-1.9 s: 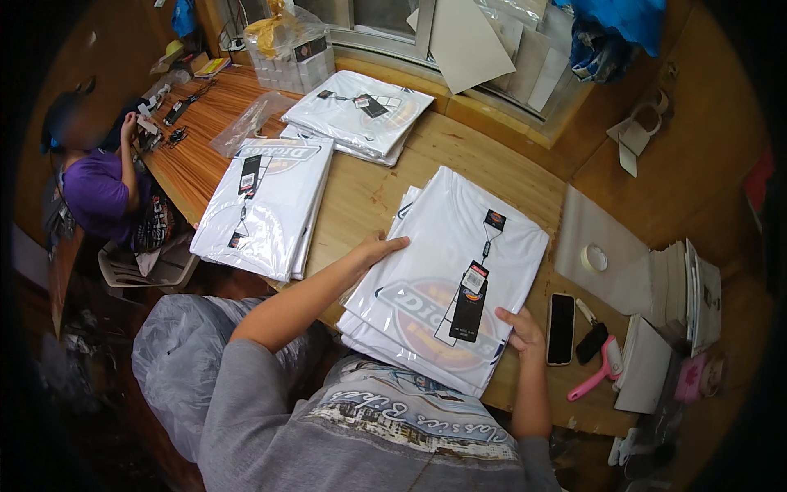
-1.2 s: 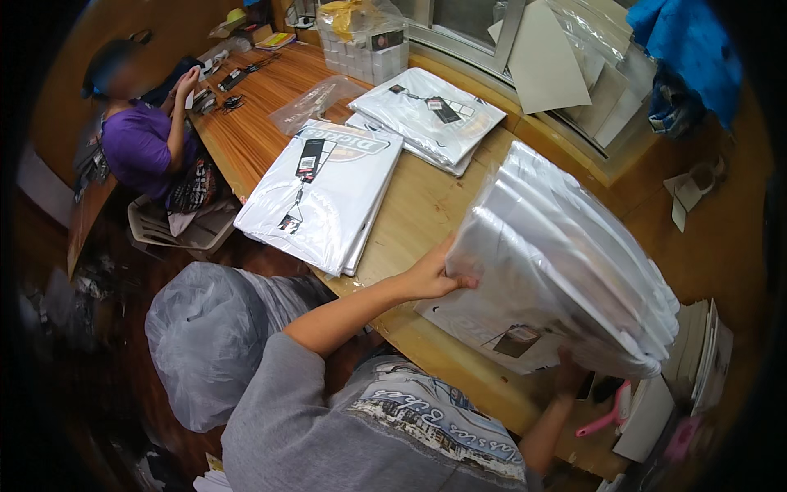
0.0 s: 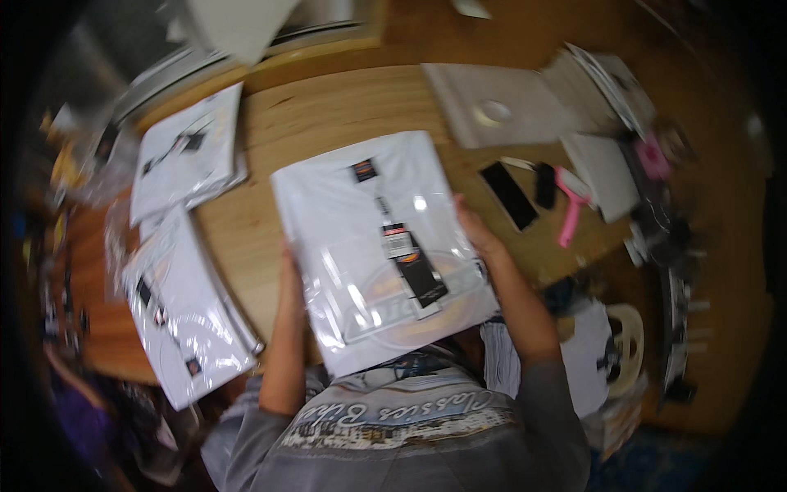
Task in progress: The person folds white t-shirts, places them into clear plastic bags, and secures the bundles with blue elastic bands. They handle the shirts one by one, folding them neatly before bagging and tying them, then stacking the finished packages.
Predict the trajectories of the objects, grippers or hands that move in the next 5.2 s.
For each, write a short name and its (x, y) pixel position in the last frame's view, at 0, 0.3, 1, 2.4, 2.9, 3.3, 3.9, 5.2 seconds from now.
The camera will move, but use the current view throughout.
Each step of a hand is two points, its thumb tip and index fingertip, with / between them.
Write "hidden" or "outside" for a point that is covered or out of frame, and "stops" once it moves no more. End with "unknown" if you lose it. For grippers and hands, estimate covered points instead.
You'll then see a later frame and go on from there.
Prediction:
blue elastic strip: hidden hidden hidden (537, 299) (513, 329) (567, 288) (544, 282) (574, 290)
left hand: (284, 240)/(300, 231) (218, 259)/(210, 242) (540, 309)/(543, 306) (532, 303)/(525, 308) (515, 344)/(506, 329) (573, 285)/(568, 290) (548, 285)/(550, 294) (577, 287)/(575, 274)
right hand: (461, 197)/(438, 193) (509, 224)/(505, 215) (557, 324)/(559, 321) (548, 301)/(542, 293) (531, 321)/(525, 319) (577, 288)/(575, 286) (576, 278)/(574, 271) (586, 286)/(583, 283)

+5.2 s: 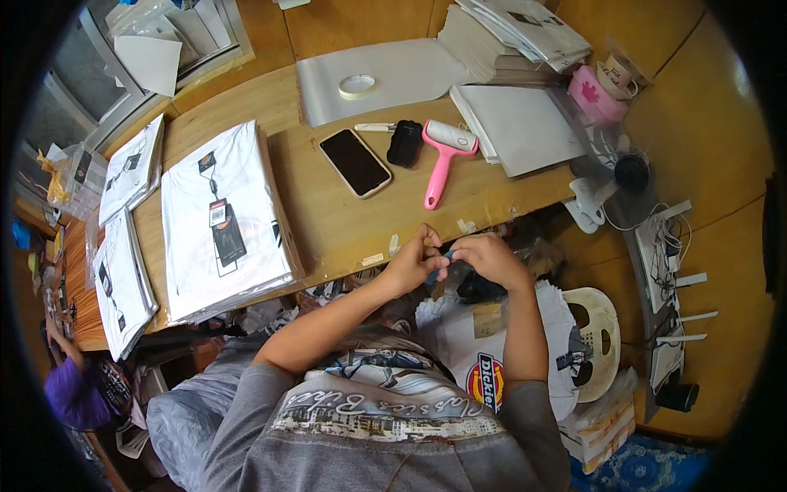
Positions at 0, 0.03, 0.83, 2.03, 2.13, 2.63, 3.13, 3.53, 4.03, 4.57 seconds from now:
small white thread snips: (375, 127) (375, 127) (371, 103) (462, 321) (461, 321) (457, 319) (480, 290) (478, 294) (545, 257) (741, 248)
blue elastic strip: (443, 261) (441, 259) (414, 303) (429, 299) (429, 299) (428, 297) (418, 298) (403, 270) (399, 186) (399, 186)
blue elastic strip: hidden hidden hidden hidden hidden hidden hidden hidden (520, 265) (629, 259)
tangled bunch of blue strips: (482, 285) (482, 285) (482, 285) (482, 285) (482, 285) (482, 285) (482, 285) (482, 285) (496, 282) (499, 294)
left hand: (447, 257)/(446, 240) (443, 258)/(444, 244) (406, 302)/(412, 298) (440, 307)/(452, 295) (440, 307)/(451, 296) (438, 306)/(449, 295) (433, 302)/(444, 290) (433, 263)/(460, 243) (517, 247)/(531, 219) (512, 275)/(518, 270)
right hand: (459, 254)/(457, 251) (455, 248)/(453, 246) (385, 105)/(388, 94) (455, 310)/(442, 315) (455, 310)/(442, 315) (452, 305)/(439, 313) (459, 290)/(461, 278) (458, 296)/(459, 290) (531, 258)/(527, 247) (724, 233)/(723, 226)

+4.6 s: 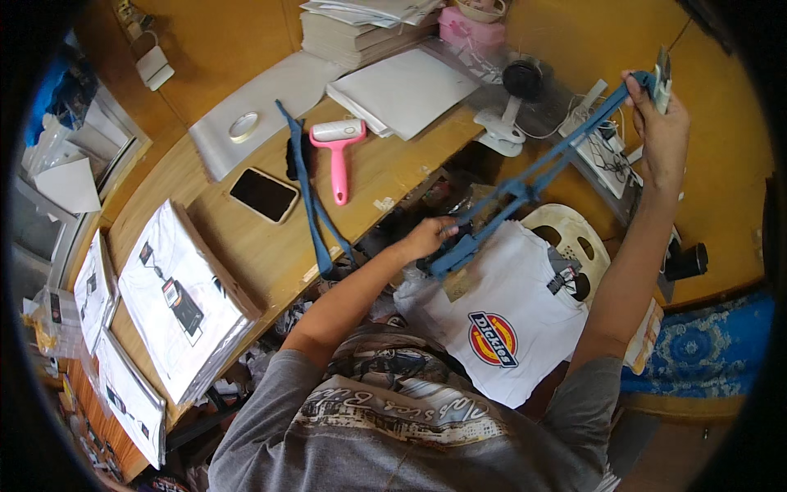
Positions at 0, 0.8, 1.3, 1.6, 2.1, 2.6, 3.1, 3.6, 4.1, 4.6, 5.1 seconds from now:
small white thread snips: (662, 81) (663, 155) (712, 162) (740, 168) hidden (702, 221) (521, 282) (485, 278) stops
blue elastic strip: (553, 157) (604, 187) (626, 201) (612, 210) (653, 200) (586, 233) (489, 277) (474, 256) stops
tangled bunch of blue strips: (455, 252) (449, 252) (446, 252) (458, 242) (484, 250) (449, 268) (448, 274) (446, 276) stops
left hand: (454, 229)/(459, 222) (571, 230)/(572, 187) (441, 241)/(444, 238) (397, 254)/(399, 244) (539, 241)/(545, 227) (475, 253)/(477, 260) (473, 257)/(485, 251) (472, 259)/(488, 248) (475, 264)/(488, 253) (471, 266)/(486, 255) (471, 271)/(487, 259)
right hand: (636, 79)/(632, 74) (646, 157)/(644, 153) unknown

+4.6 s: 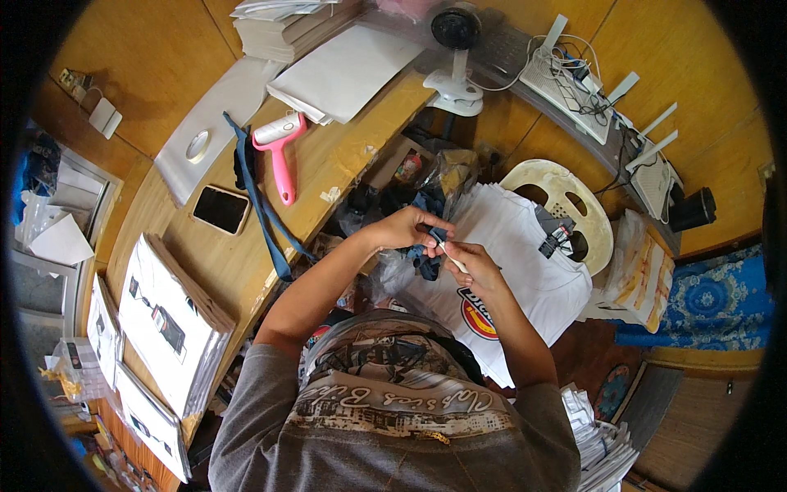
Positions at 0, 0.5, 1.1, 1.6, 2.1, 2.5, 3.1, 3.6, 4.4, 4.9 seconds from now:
white t-shirt in clear plastic bag: (167, 326) (167, 326) (167, 326) (167, 326) (167, 326) (167, 326) (167, 326) (167, 326) (208, 311) (179, 316)
stack of bagged white t-shirts: (176, 326) (176, 326) (176, 326) (176, 326) (176, 326) (176, 326) (176, 326) (176, 326) (213, 311) (184, 317)
small white thread snips: (454, 258) (453, 259) (471, 228) (321, 190) (240, 109) (254, 128) stops
blue elastic strip: (435, 236) (434, 236) (443, 243) (232, 265) (163, 300) (162, 308) (151, 365) (135, 332) (160, 342) (153, 373)
blue elastic strip: hidden hidden hidden (324, 238) (221, 214) stops
tangled bunch of blue strips: (424, 258) (424, 259) (420, 259) (413, 241) stops
left hand: (435, 246)/(452, 231) (437, 251)/(454, 235) (421, 224)/(436, 215) (178, 301)/(184, 300) (150, 341)/(147, 332) (152, 341)/(147, 329) (139, 382)/(125, 368) (129, 375)/(138, 383) (156, 334)/(161, 334) (147, 384)/(159, 388)
right hand: (449, 244)/(438, 256) (448, 245)/(438, 259) (445, 239)/(448, 222) (301, 210)/(312, 216) (232, 137)/(230, 123) (235, 167)/(237, 167) (156, 359)/(162, 357) (153, 250)/(155, 256) (177, 224)/(178, 231) (220, 259)/(224, 257)

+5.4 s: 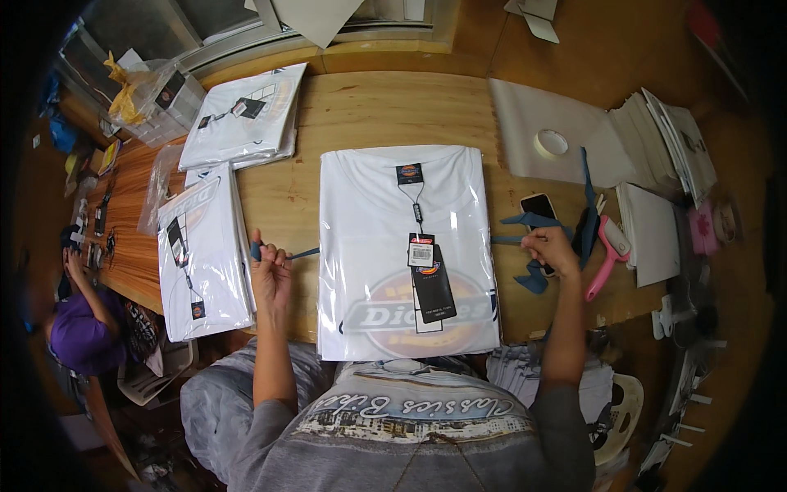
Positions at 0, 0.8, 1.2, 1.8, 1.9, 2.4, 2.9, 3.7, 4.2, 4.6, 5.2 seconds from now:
blue elastic strip: (303, 253) (280, 251) (379, 240) (382, 248) (387, 246) (383, 245) (393, 241) (393, 239) (392, 247) (381, 242) (384, 239)
left hand: (266, 249)/(262, 231) (199, 246)/(197, 239) (494, 241)/(498, 238) (490, 263)/(489, 258) (492, 267)/(492, 262) (495, 260)/(488, 261) (489, 280)/(492, 275) (474, 266)/(481, 266) (479, 261)/(472, 264) (487, 263)/(481, 262) (482, 273)/(489, 260)
right hand: (523, 240)/(523, 246) (510, 234)/(499, 238) (483, 237)/(478, 236) (504, 257)/(506, 261) (505, 255)/(507, 257) (503, 283)/(500, 279) (497, 268)/(496, 253) (498, 272)/(500, 266) (518, 251)/(508, 266) (484, 270)/(481, 271) (481, 265)/(477, 266)

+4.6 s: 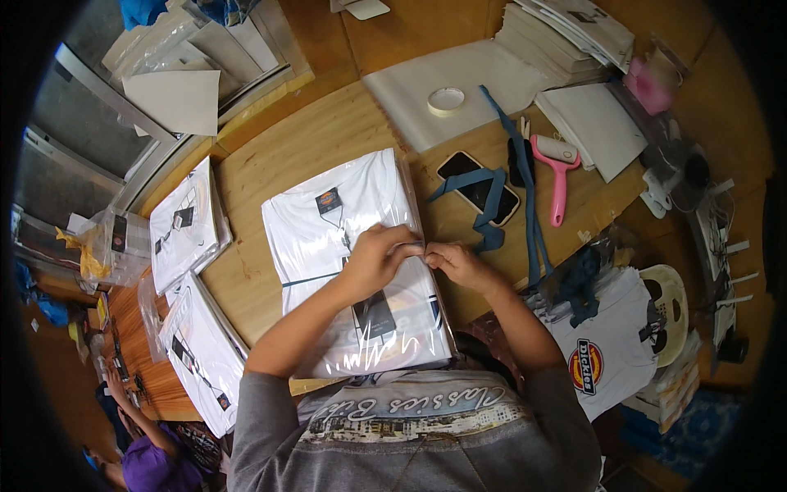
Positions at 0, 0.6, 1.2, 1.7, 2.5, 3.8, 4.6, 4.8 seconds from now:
white t-shirt in clear plastic bag: (353, 263) (353, 263) (353, 263) (353, 263) (353, 263) (353, 263) (356, 256) (414, 295)
stack of bagged white t-shirts: (358, 264) (358, 264) (358, 264) (358, 264) (358, 264) (358, 264) (361, 260) (424, 307)
blue elastic strip: (320, 278) (328, 272) (331, 273) (334, 272) (331, 272) (341, 267) (343, 267) (389, 299)
left hand: (418, 250)/(413, 251) (430, 257)/(431, 243) (430, 241)/(427, 239) (435, 250)/(429, 248) (428, 263)/(427, 254) (417, 267)/(426, 263) (273, 261)/(245, 252) (332, 268)/(331, 218)
right hand: (430, 254)/(431, 256) (428, 250)/(429, 252) (461, 248)/(457, 257) (442, 247)/(439, 240) (450, 252)/(443, 250) (437, 241)/(437, 234) (410, 274)/(429, 237) (471, 342)/(468, 311)

